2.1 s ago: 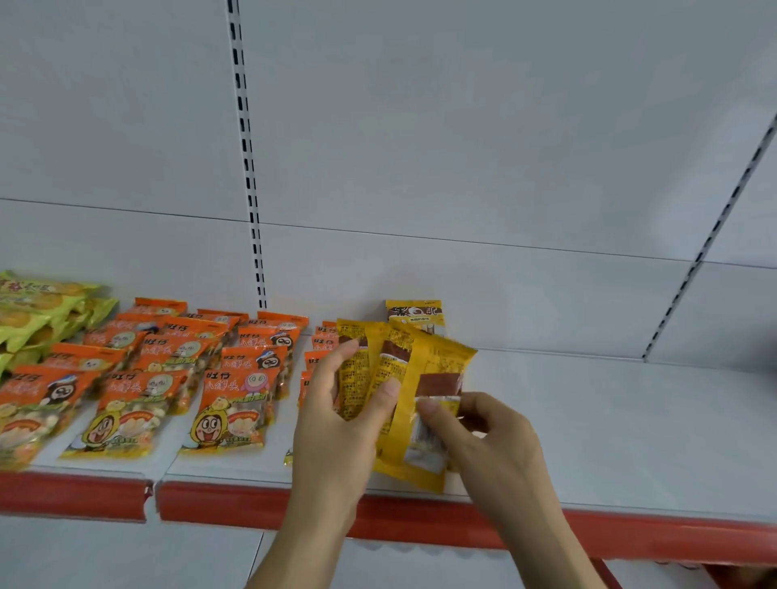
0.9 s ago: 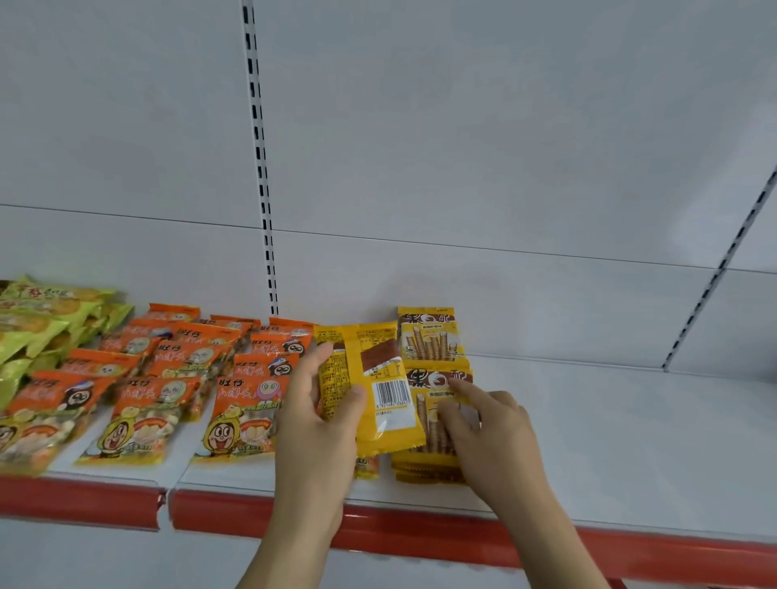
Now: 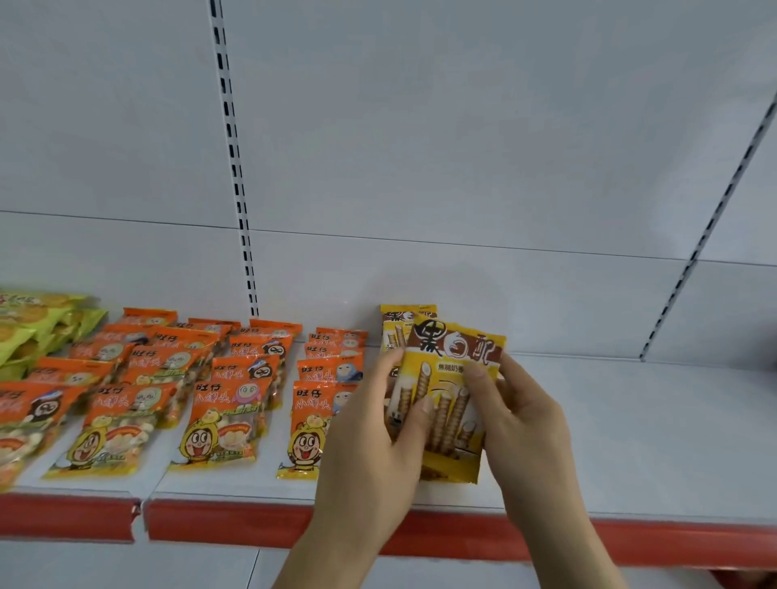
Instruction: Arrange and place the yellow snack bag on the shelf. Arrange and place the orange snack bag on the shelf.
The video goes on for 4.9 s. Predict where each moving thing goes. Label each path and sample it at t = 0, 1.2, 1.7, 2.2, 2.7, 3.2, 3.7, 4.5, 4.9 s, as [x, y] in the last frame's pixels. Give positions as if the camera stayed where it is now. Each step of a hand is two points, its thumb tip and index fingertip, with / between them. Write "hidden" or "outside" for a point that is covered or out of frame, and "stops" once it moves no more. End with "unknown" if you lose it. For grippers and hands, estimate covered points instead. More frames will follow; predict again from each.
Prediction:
yellow wafer stick bag: [447, 398] [428, 415] stops
orange chip bag: hidden outside outside outside outside outside outside outside [736, 363]
left hand: [430, 391]/[407, 339] [423, 392]/[399, 351] [741, 467]/[681, 389] outside outside outside outside outside outside
right hand: [472, 364]/[468, 342] [472, 406]/[496, 359] outside outside outside outside outside outside outside

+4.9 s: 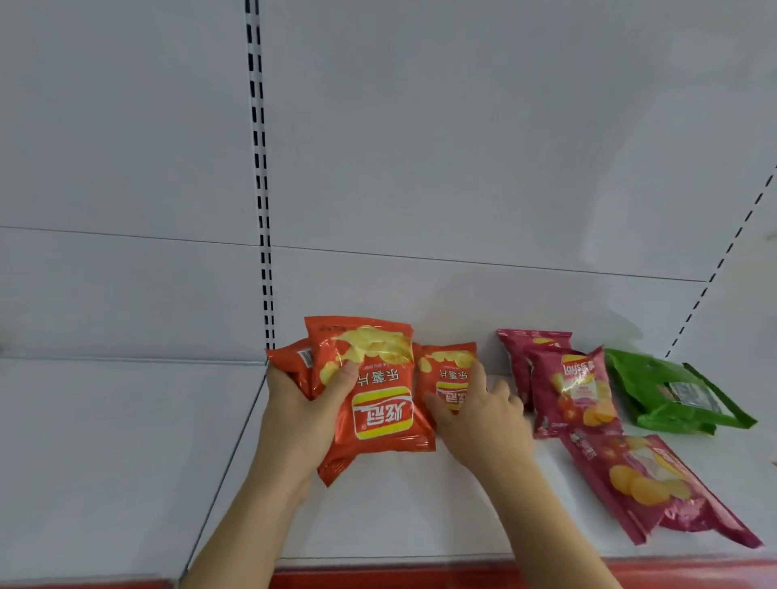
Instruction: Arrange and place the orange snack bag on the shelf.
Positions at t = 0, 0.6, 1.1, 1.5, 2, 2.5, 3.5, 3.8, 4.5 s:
orange chip bag: [295, 364] [212, 385] outside outside outside outside outside outside outside
orange chip bag: [370, 389] [255, 368] outside outside outside outside outside outside outside
orange chip bag: [449, 376] [333, 379] outside outside outside outside [26, 339] [38, 340] hidden
left hand: [357, 359]/[317, 348] [285, 357]/[236, 363] outside outside outside outside outside outside outside
right hand: [433, 392]/[476, 365] [341, 420]/[341, 352] outside/[37, 367] outside outside/[17, 241] outside outside/[39, 311] outside/[42, 320] outside

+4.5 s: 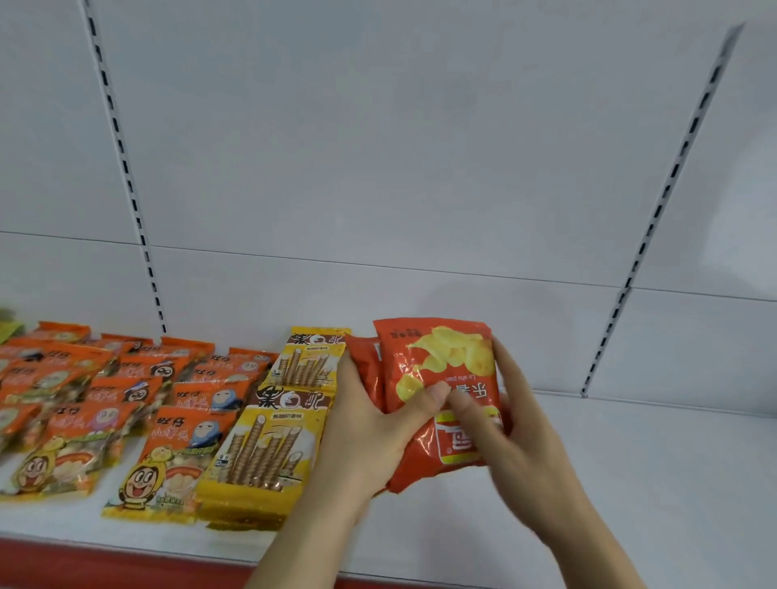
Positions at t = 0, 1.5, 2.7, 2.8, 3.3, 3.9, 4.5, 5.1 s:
orange chip bag: [364, 368] [399, 430] [417, 453] [432, 446] [487, 438] [419, 468] [398, 473] [398, 473]
orange chip bag: [443, 395] [488, 420] hidden hidden [401, 399] stops
left hand: [446, 381]/[382, 338] [454, 441]/[392, 401] [395, 410]/[383, 387] [420, 410]/[405, 374] [454, 428]/[437, 380] [412, 484]/[397, 442] [396, 478]/[388, 402] outside/[721, 483]
right hand: [467, 392]/[483, 334] [513, 415]/[567, 380] [489, 394]/[475, 387] [462, 427]/[445, 441] [539, 451]/[528, 415] [420, 510]/[428, 426] [403, 503]/[437, 413] outside

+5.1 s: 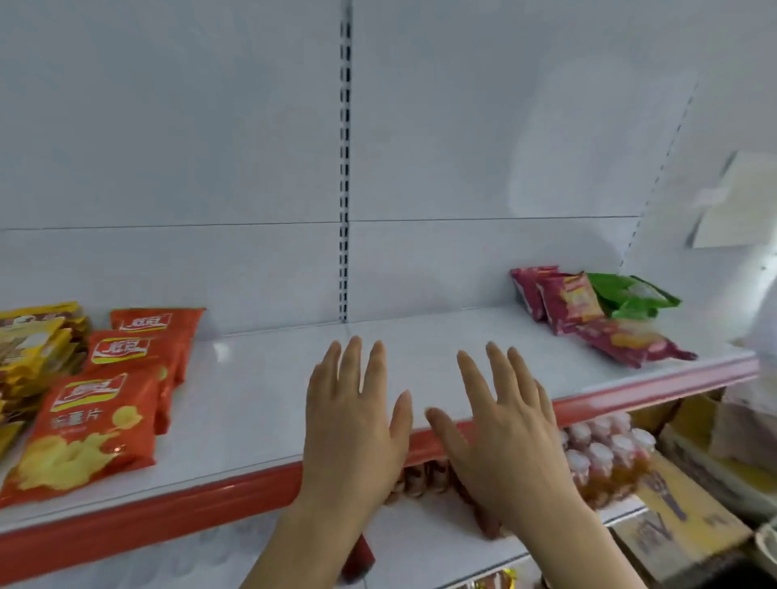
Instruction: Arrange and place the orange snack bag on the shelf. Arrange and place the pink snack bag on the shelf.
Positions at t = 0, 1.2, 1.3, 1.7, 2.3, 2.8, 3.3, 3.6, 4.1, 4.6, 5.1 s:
pink Lay's chip bag: [631, 340] [679, 292] [665, 292] [618, 302] [596, 251] [561, 264] [547, 288] [406, 340] [292, 325] [179, 309] [67, 294]
pink Lay's chip bag: [571, 301] [571, 301] [571, 301] [564, 300] [553, 306] [524, 318] [482, 338] [369, 388] [193, 399] [205, 359] [181, 361]
pink Lay's chip bag: [532, 287] [532, 287] [532, 287] [532, 287] [532, 287] [564, 271] [562, 307] [483, 347] [306, 307] [272, 311] [135, 275]
left hand: [406, 387]/[375, 349] [640, 293]/[605, 289] [617, 293]/[578, 291] [564, 311]/[537, 304] [582, 271]/[534, 276] [538, 286]/[507, 289] [533, 298]/[466, 309] [407, 348]/[355, 349] [162, 373]/[115, 365] [183, 334]/[159, 325] [158, 334]/[139, 310]
right hand: [439, 403]/[463, 343] [663, 327]/[646, 296] [651, 309]/[643, 275] [570, 306]/[582, 270] [606, 268]/[597, 252] [565, 279]/[583, 251] [567, 310]/[541, 275] [471, 344]/[450, 294] [299, 316]/[314, 277] [266, 331]/[281, 296] [263, 278]/[277, 273]

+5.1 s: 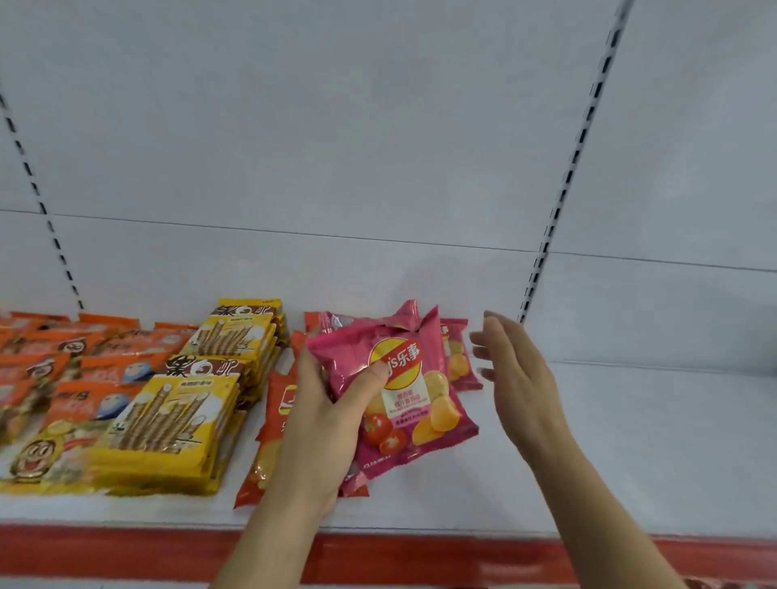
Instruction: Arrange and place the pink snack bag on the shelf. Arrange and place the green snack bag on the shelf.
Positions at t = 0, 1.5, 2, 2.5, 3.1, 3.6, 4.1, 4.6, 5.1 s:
pink Lay's chip bag: [340, 323] [372, 363] [413, 374] [470, 420] [450, 422] [437, 431] stops
pink Lay's chip bag: [395, 395] [453, 362] [437, 357] stops
left hand: [388, 368]/[361, 334] [350, 361]/[312, 312] [407, 383]/[354, 327] [439, 417]/[416, 366] [450, 413]/[431, 359] [438, 428]/[421, 385] [521, 429]/[484, 383] outside outside
right hand: [488, 319]/[480, 308] [425, 387]/[457, 333] [472, 369]/[483, 345] [482, 398]/[513, 334] [453, 442]/[475, 364] [446, 441]/[492, 367] [563, 462]/[596, 394] outside outside

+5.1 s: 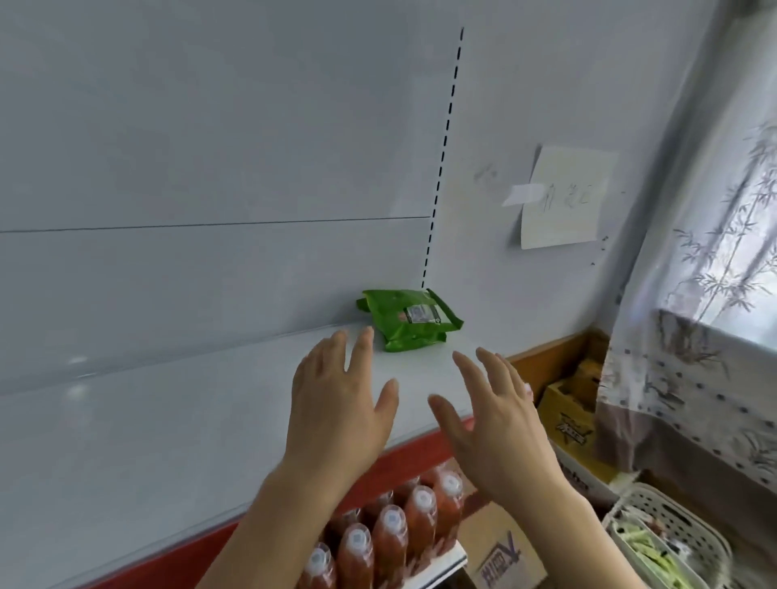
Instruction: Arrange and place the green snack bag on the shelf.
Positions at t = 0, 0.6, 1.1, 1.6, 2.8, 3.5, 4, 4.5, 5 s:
green chip bag: [410, 315] [412, 310] [362, 315] [342, 350] outside outside outside outside outside
green chip bag: hidden [426, 337] [427, 310] [418, 288] [73, 529] outside outside outside outside
left hand: [393, 367]/[363, 311] [419, 311]/[391, 290] [381, 303]/[359, 298] [338, 334]/[329, 327] outside outside outside outside outside
right hand: [432, 390]/[456, 343] [442, 322]/[426, 298] [436, 314]/[428, 282] [427, 304]/[422, 288] [111, 487]/[69, 480] outside outside outside outside

